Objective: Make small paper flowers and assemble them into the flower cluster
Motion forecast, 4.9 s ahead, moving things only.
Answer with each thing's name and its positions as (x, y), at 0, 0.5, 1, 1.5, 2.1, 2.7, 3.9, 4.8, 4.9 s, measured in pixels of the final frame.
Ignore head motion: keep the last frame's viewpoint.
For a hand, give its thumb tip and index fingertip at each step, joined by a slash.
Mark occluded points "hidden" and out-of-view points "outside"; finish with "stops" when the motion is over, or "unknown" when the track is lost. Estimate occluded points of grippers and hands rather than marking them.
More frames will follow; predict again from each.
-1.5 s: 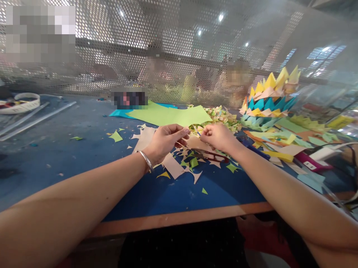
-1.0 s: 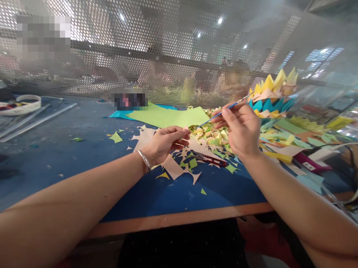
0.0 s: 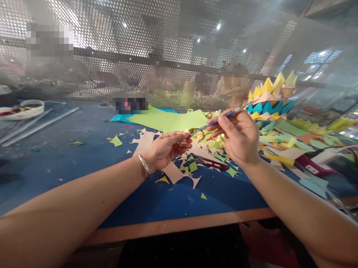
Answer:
thin blue stick tool: (220, 120) (223, 119) (223, 119) (211, 132) (212, 136) hidden hidden hidden hidden
small green and cream paper flower: (188, 133) (188, 133) (188, 132) (183, 133) (187, 136) (194, 141) (194, 142) (193, 145) (193, 145)
left hand: (188, 134)/(189, 137) (188, 134)/(190, 137) (188, 134)/(190, 137) (183, 131)/(181, 136) (188, 135)/(186, 144) (197, 146)/(194, 155) (191, 151)/(190, 152) (190, 144)/(189, 144) (189, 145)/(189, 143)
right hand: (220, 118)/(222, 118) (224, 116)/(226, 117) (221, 118)/(223, 118) (202, 132)/(199, 133) (209, 141)/(224, 145) (196, 144)/(199, 148) (198, 143)/(203, 146) (197, 147)/(200, 149) (197, 147)/(200, 150)

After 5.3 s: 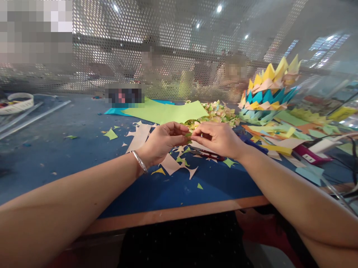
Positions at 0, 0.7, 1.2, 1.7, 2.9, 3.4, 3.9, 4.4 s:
left hand: (191, 139)/(187, 132) (187, 134)/(180, 125) (189, 135)/(183, 125) (189, 135)/(183, 127) (194, 141)/(183, 129) (193, 142)/(183, 132) (194, 141)/(185, 130) (192, 137)/(181, 129)

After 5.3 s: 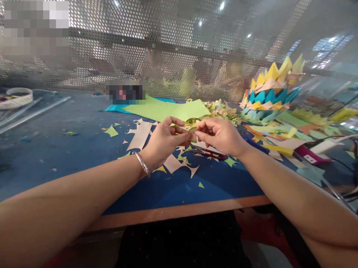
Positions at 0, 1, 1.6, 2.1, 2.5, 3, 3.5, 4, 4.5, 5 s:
small green and cream paper flower: (192, 132) (189, 131) (199, 131) (188, 128) (189, 129) (188, 119) (185, 116) (189, 118) (191, 120) (191, 120)
blue hot glue gun: (249, 138) (249, 138) (249, 138) (249, 138) (249, 138) (252, 126) (248, 122) (242, 116) (222, 118) (221, 121)
left hand: (193, 135)/(183, 126) (188, 135)/(182, 131) (193, 136)/(198, 132) (187, 134)/(185, 130) (188, 135)/(186, 133) (190, 125)/(188, 122) (185, 122)/(183, 119) (186, 123)/(186, 120) stops
right hand: (195, 135)/(197, 136) (193, 134)/(194, 137) (198, 128)/(200, 132) (226, 134)/(227, 136) (249, 145)/(250, 142) (253, 134)/(256, 137) unknown

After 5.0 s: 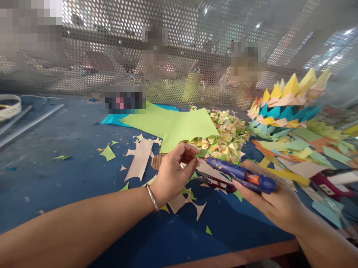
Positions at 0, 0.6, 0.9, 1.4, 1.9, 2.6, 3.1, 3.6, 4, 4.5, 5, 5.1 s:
small green and cream paper flower: (201, 154) (201, 153) (201, 153) (200, 154) (203, 155) (204, 156) (204, 156) (204, 157) (204, 160) (202, 161) (198, 161) (198, 160)
blue hot glue gun: (243, 175) (245, 177) (246, 177) (250, 178) (251, 180) (252, 184) (255, 187) (258, 180) (269, 166) (265, 185) stops
left hand: (197, 160)/(198, 156) (198, 159)/(196, 153) (199, 160)/(197, 152) (201, 160)/(195, 154) (205, 162)/(199, 154) (204, 163)/(201, 157) (205, 163)/(199, 159) (204, 162)/(198, 158) (204, 164)/(199, 161) (204, 165)/(197, 161) stops
right hand: (238, 183)/(237, 182) (242, 184)/(241, 186) (241, 184)/(244, 188) (243, 186)/(244, 188) (244, 187)/(247, 192) (245, 190)/(245, 194) (247, 189)/(248, 195) (254, 182)/(258, 186) (267, 170)/(269, 166) (250, 171)/(249, 163) (204, 165)/(204, 167) (204, 165)/(204, 168)

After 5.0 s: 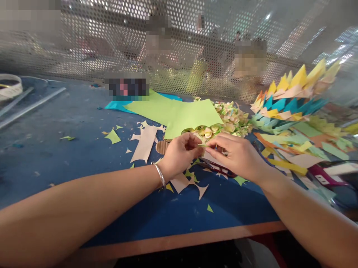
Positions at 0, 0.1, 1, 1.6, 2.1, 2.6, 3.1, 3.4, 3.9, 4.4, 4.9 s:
small green and cream paper flower: (202, 145) (202, 144) (206, 147) (207, 144) (208, 146) (208, 146) (210, 145) (211, 143) (211, 145) (207, 145) (205, 144)
left hand: (206, 149)/(201, 145) (206, 149)/(200, 144) (207, 150)/(204, 139) (207, 147)/(203, 140) (209, 146)/(208, 142) (206, 145)/(210, 143) (211, 146)/(211, 141) (212, 147)/(210, 142) (212, 147)/(208, 144) (208, 145)/(205, 142) (208, 149)/(205, 138)

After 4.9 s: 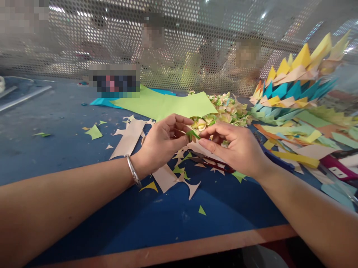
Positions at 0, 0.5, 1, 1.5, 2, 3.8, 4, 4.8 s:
small green and cream paper flower: (193, 134) (193, 134) (193, 134) (195, 133) (197, 134) (202, 140) (203, 140) (203, 149)
blue hot glue gun: (269, 154) (269, 154) (269, 154) (269, 154) (269, 154) hidden (304, 149) (256, 164)
left hand: (195, 139)/(192, 127) (193, 138)/(191, 127) (192, 138)/(189, 124) (190, 133)/(187, 124) (195, 137)/(192, 124) (198, 142)/(193, 132) (199, 144)/(193, 132) (199, 150)/(200, 148)

